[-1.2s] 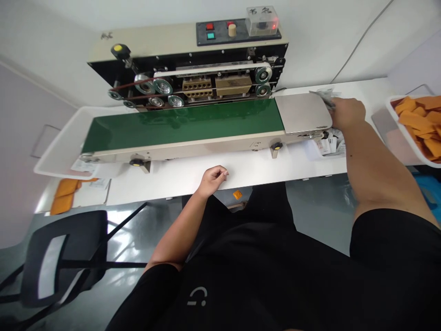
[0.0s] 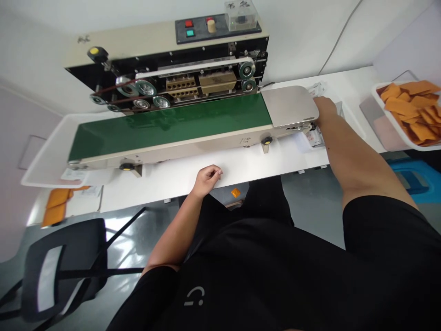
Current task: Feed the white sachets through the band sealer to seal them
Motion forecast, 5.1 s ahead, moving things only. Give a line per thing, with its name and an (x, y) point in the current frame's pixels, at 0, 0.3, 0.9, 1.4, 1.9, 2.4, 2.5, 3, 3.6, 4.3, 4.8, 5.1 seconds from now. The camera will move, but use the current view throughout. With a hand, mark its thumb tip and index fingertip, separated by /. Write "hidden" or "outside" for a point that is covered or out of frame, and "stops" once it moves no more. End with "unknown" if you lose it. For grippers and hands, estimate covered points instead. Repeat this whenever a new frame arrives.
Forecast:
bunch of white sachets: hidden hidden (369, 89) (222, 155) (223, 159) (224, 162) (224, 162) (228, 162) (224, 161) (214, 157) stops
white sachet: hidden hidden hidden hidden hidden hidden hidden hidden hidden (247, 149) (273, 83) (242, 89)
left hand: (221, 172)/(220, 176) (221, 172)/(220, 176) (222, 172)/(221, 177) (223, 167)/(206, 149) (225, 169)/(210, 151) (223, 169)/(213, 152) (225, 169)/(217, 154) (230, 173)/(222, 158) (226, 171)/(217, 157) (215, 165)/(207, 153) stops

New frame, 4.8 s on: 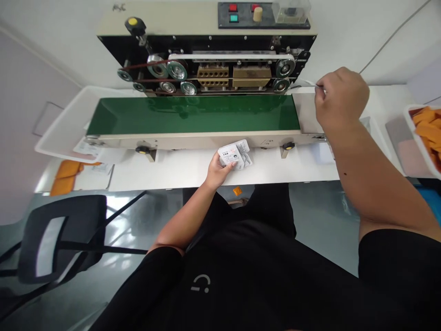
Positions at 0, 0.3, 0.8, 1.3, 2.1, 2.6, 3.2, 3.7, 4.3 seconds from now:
white sachet: (314, 85) (277, 86) (250, 88) (250, 88) (250, 88) (250, 88) (250, 88) hidden hidden
white sachet: hidden hidden hidden hidden (287, 84) (257, 88) stops
white sachet: hidden hidden hidden hidden hidden hidden (251, 161) (292, 128) (305, 85)
right hand: (321, 91)/(316, 88) (286, 95)/(283, 91) (250, 154)/(250, 149) unknown

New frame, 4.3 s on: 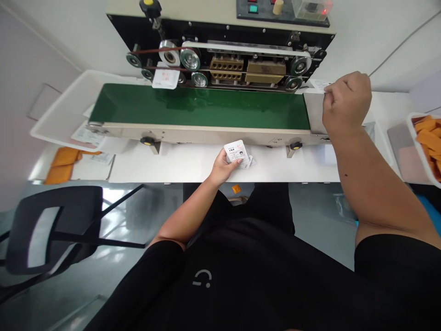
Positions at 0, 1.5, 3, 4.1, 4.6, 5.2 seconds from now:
white sachet: (320, 85) (229, 83) (229, 83) hidden hidden hidden
white sachet: hidden (252, 161) (312, 82) (144, 85) stops
white sachet: hidden hidden hidden (248, 157) (276, 138) (311, 85)
right hand: (328, 95)/(325, 93) (244, 163)/(242, 160) (320, 88)/(321, 98) (253, 160)/(250, 158) (288, 141)/(285, 143) (317, 96)/(318, 94)

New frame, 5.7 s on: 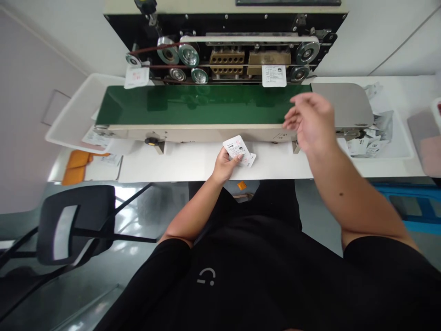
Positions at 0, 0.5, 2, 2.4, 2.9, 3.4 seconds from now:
white sachet: hidden (251, 160) (321, 75) (316, 74) (287, 75) (251, 77)
right hand: (292, 100)/(289, 105) (250, 162)/(251, 165) (326, 89)/(326, 88) (322, 88)/(322, 85) (298, 90)/(301, 84) (258, 91)/(261, 99)

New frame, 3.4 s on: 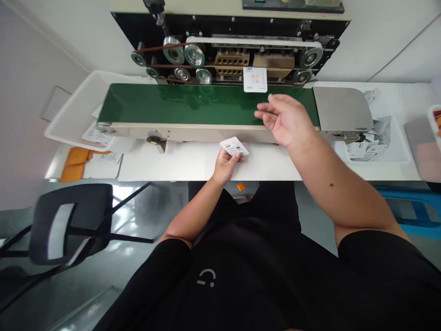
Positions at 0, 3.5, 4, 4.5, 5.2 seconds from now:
bunch of white sachets: hidden (378, 129) (435, 113) (253, 155) (256, 156)
left hand: (239, 154)/(235, 147) (249, 160)/(247, 156) (251, 162)/(249, 156) (253, 164)/(248, 148) (256, 163)/(252, 151)
right hand: (262, 93)/(264, 101) (368, 134)/(381, 129) (400, 130)/outside (253, 161)/(257, 148) (255, 161)/(262, 144)

